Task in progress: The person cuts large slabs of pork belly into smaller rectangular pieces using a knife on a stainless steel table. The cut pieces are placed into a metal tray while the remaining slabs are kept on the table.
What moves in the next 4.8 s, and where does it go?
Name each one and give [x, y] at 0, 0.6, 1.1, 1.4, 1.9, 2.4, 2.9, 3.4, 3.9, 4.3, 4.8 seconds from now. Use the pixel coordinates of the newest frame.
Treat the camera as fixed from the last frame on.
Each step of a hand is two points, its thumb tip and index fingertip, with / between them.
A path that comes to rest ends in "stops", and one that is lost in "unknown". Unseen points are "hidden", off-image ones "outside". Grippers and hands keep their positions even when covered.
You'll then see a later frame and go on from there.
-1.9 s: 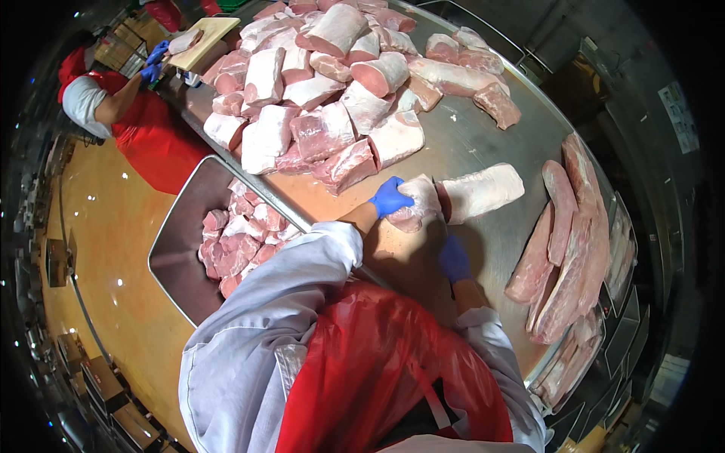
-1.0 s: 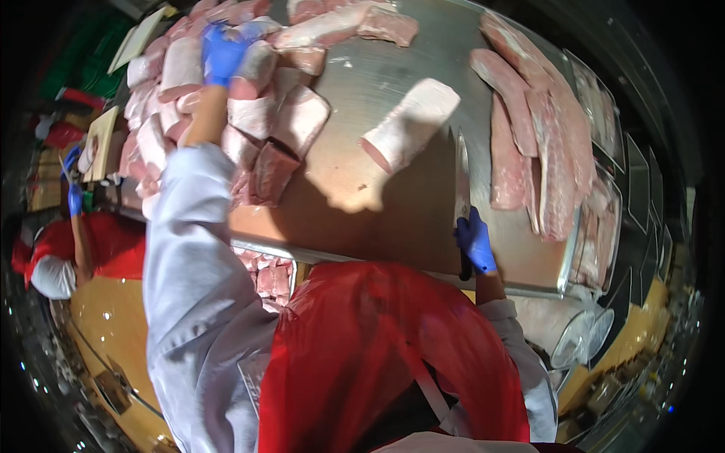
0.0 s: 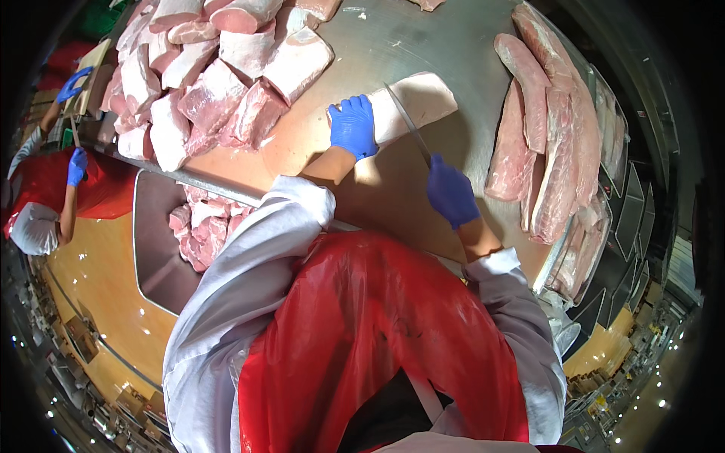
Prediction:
long knife with black handle: [410, 127] [379, 91] [386, 105] [393, 129] [376, 98] [449, 150] [502, 218] [479, 201] [507, 263] [506, 328] [520, 304]
short fat-covered pork slab: [397, 110] [400, 107] [416, 99] [416, 99] [416, 99] [416, 99] [427, 92] outside hidden hidden hidden
rectangular pork chunk: hidden hidden [371, 114] [364, 108] [317, 105] hidden hidden hidden hidden hidden hidden
left hand: [372, 140]/[361, 103] [369, 137]/[361, 107] [366, 135]/[359, 98] [360, 128]/[351, 91] [299, 109]/[311, 106] outside [415, 126]/[419, 102] unknown
right hand: [436, 172]/[437, 167] [396, 123]/[403, 125] [403, 140]/[406, 140] [400, 149]/[403, 147] [388, 136]/[391, 131] [443, 176]/[444, 173] [476, 240]/[479, 236] [460, 228]/[463, 221] [483, 283]/[481, 282] [479, 332]/[480, 331] [498, 309]/[498, 308]

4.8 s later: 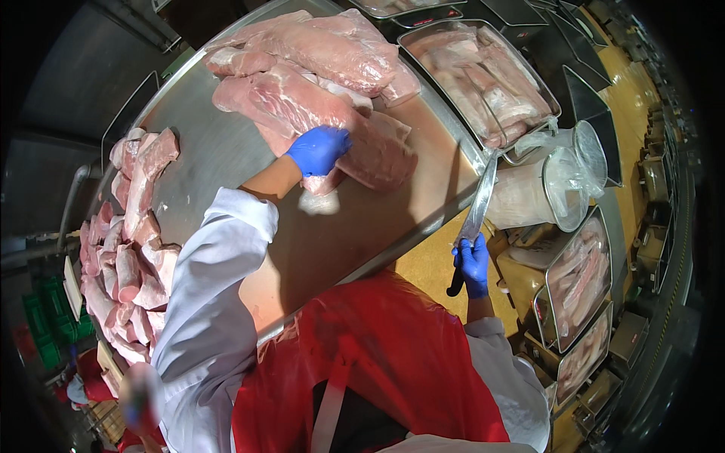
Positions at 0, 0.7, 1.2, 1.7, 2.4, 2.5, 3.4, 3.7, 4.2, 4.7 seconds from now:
long knife with black handle: [478, 210] [487, 222] [429, 162] [359, 168] [253, 288] [255, 288] [256, 280] [275, 290] [238, 278] [253, 265]
long pork slab: [323, 122] [323, 207] [261, 276] [260, 291] [223, 318] [226, 311] [221, 312] [217, 303] stops
rectangular pork chunk: hidden hidden hidden hidden hidden hidden [248, 298] [235, 290] [232, 293] hidden
left hand: [339, 147]/[346, 140] [313, 196]/[323, 182] [268, 284]/[267, 267] [285, 276]/[256, 254] [257, 318]/[219, 300] [260, 310]/[227, 292] [258, 308]/[232, 288] [245, 302]/[222, 285] [231, 300]/[223, 289] [83, 358]/[90, 352]
right hand: [463, 240]/[462, 238] [470, 253]/[469, 251] [427, 201]/[426, 198] [375, 208]/[378, 206] [286, 302]/[286, 294] [287, 304]/[286, 296] [277, 301]/[282, 292] [292, 305]/[293, 294] [259, 291]/[257, 283] [279, 285]/[284, 281]

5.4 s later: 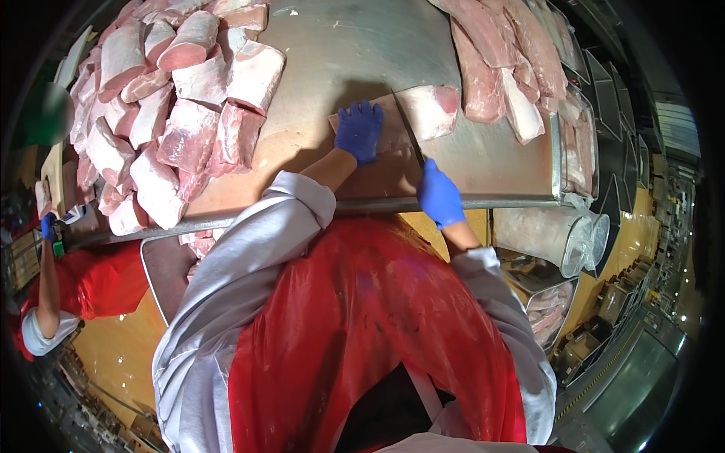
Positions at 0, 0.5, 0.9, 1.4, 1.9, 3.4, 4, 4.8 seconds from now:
long knife with black handle: [410, 136] [402, 119] [409, 118] [417, 116] [424, 115] [496, 130] [523, 170] [544, 180]
long pork slab: [399, 119] [408, 119] [420, 103] [420, 103] [420, 103] [176, 44] hidden hidden
rectangular pork chunk: hidden [380, 123] [374, 124] [373, 127] [131, 60] hidden hidden hidden
long curved pork slab: [481, 25] [481, 25] [481, 25] [481, 25] [481, 25] [481, 25] [481, 25] [437, 19]
left hand: [375, 148]/[375, 107] [377, 147]/[371, 109] [371, 118]/[364, 110] [378, 131]/[349, 117] [103, 65]/[129, 52] [170, 76]/[176, 67] [445, 69]/[451, 39] [431, 33]/[420, 17]
right hand: [421, 177]/[428, 168] [416, 155]/[419, 151] [413, 160]/[415, 153] [399, 142]/[397, 134] [442, 156]/[439, 150] [480, 160]/[479, 155] [508, 200]/[507, 195] [530, 203]/[530, 198]

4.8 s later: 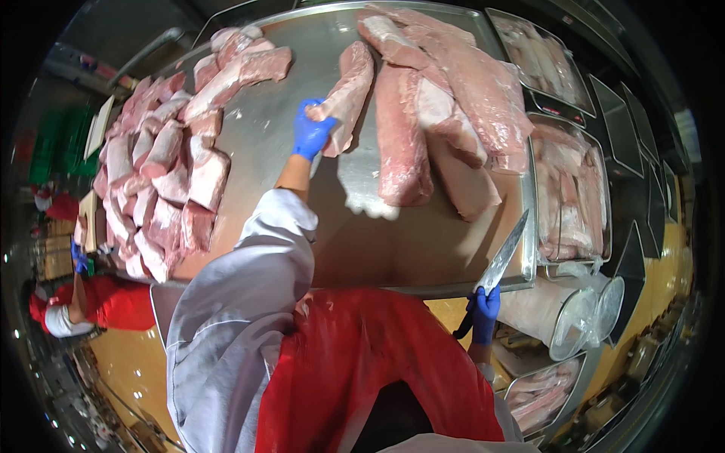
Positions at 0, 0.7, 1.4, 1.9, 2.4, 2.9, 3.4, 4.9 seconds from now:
long knife with black handle: [502, 258] [288, 211] [288, 212] [281, 211] [281, 209] [283, 208] [287, 211] [274, 197]
long curved pork slab: [346, 99] [289, 197] [293, 192] [294, 192] [292, 193] [292, 191] [295, 190] [311, 172]
left hand: [334, 119]/[322, 105] [251, 235]/[231, 226] [288, 240]/[263, 217] [288, 243]/[261, 218] [287, 246]/[256, 221] [295, 238]/[257, 214] [289, 231]/[265, 210] [190, 213]/[203, 200]
right hand: [481, 288]/[481, 282] [326, 238]/[328, 231] [319, 234]/[323, 231] [312, 233]/[318, 230] [315, 229]/[317, 224] [317, 226]/[321, 221] [319, 228]/[324, 222] [296, 219]/[296, 208]

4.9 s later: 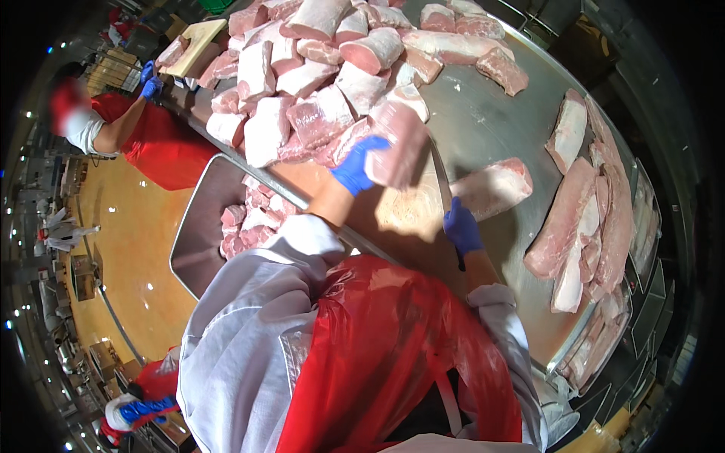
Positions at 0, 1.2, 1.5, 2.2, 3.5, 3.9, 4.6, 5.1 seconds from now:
long knife with black handle: [442, 181] [487, 175] [487, 187] [480, 157] [547, 275] [533, 296] [549, 310] [534, 374]
long curved pork slab: [492, 190] [487, 185] [487, 185] [505, 179] [505, 187] [468, 141] hidden hidden
long pork slab: [561, 220] [561, 220] [561, 220] [561, 220] [561, 220] [561, 220] [561, 220] [551, 203]
left hand: [380, 137]/[393, 133] [471, 215]/[468, 181] [470, 210]/[466, 178] [465, 181]/[454, 153] [508, 210]/[503, 170] [458, 126]/[467, 126] [519, 193]/[514, 155] [544, 235]/[533, 198]
right hand: [449, 215]/[454, 206] [504, 207]/[502, 204] [502, 216]/[501, 214] [486, 203]/[486, 200] [524, 298]/[523, 298] [510, 317]/[515, 310] [522, 328]/[523, 327] [511, 379]/[510, 378]

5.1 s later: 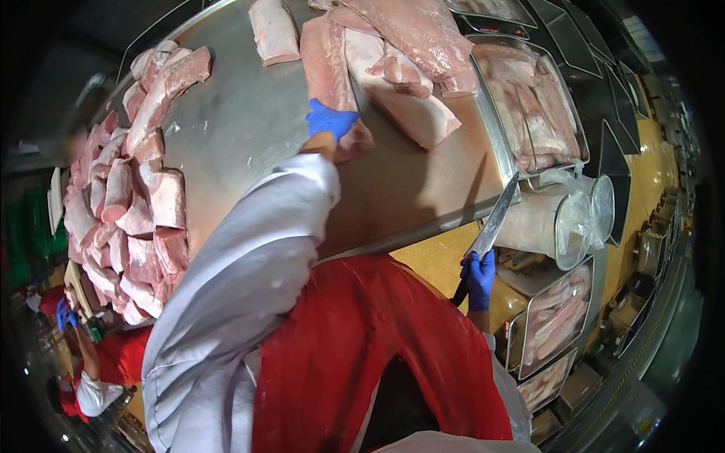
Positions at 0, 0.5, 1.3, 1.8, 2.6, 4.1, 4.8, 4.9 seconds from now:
long knife with black handle: [494, 221] [442, 173] [259, 206] [264, 213] [255, 193] [250, 142] [288, 153] [280, 155]
long pork slab: [331, 85] [284, 135] [258, 192] [263, 183] [272, 155] [277, 138] [278, 134] [281, 122]
left hand: [352, 114]/[311, 104] [249, 178]/[265, 170] [255, 235]/[223, 223] [266, 233]/[235, 217] [255, 227]/[226, 213] [283, 185]/[255, 168] [261, 171]/[238, 166] [246, 170]/[235, 167]
right hand: [473, 250]/[473, 250] [442, 208]/[441, 207] [301, 221]/[303, 215] [300, 226]/[300, 218] [287, 209]/[292, 203] [288, 154]/[289, 150] [305, 158]/[309, 154] [300, 159]/[304, 155]

